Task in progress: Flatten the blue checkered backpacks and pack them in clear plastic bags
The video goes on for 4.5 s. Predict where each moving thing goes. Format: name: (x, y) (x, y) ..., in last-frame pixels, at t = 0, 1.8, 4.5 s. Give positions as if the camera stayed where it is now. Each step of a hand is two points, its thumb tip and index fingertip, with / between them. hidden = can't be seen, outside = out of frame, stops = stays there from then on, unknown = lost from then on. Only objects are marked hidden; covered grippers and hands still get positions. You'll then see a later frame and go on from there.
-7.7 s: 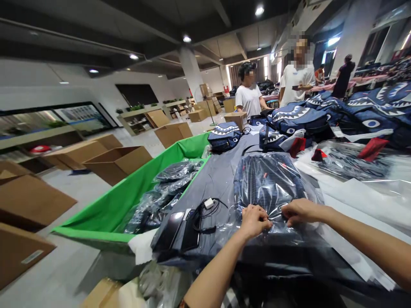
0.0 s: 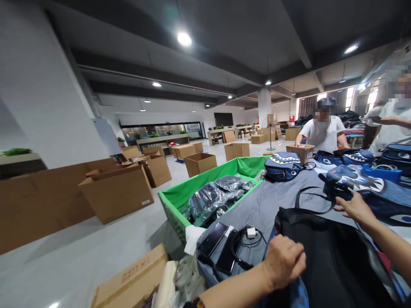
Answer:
blue checkered backpack with black straps: (328, 261) (318, 255) (329, 279)
left hand: (303, 253)/(301, 247) (265, 212)/(261, 212) (371, 264)/(376, 249)

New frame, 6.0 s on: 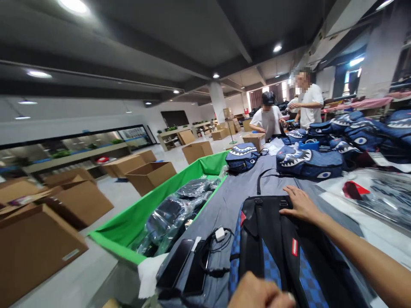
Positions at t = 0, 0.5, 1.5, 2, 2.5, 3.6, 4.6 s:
blue checkered backpack with black straps: (286, 255) (288, 252) (290, 257) (291, 246) (293, 256) (284, 254) (290, 253)
right hand: (278, 209)/(280, 194) (291, 219)/(291, 205) (280, 207)/(284, 203) (299, 202)/(291, 196) (288, 224)/(288, 211) outside/(285, 301) (316, 212)/(310, 211)

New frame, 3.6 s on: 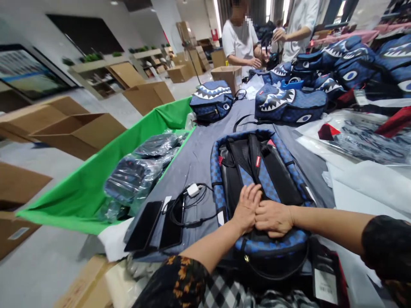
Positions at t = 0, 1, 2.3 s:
clear plastic bag: (363, 139) (363, 139) (350, 153)
left hand: (261, 206)/(264, 192) (269, 191)/(267, 174) (272, 192)/(267, 173)
right hand: (262, 234)/(259, 227) (294, 156)/(288, 155) (356, 84)/(353, 95)

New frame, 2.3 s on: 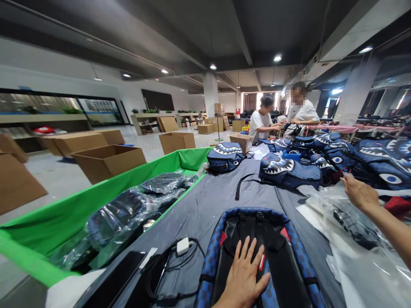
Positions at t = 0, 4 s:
blue checkered backpack with black straps: (258, 269) (264, 284)
clear plastic bag: (356, 235) (270, 202)
left hand: (269, 277)/(266, 245) (211, 232)/(218, 229)
right hand: (336, 173)/(338, 179) (306, 236)/(296, 227)

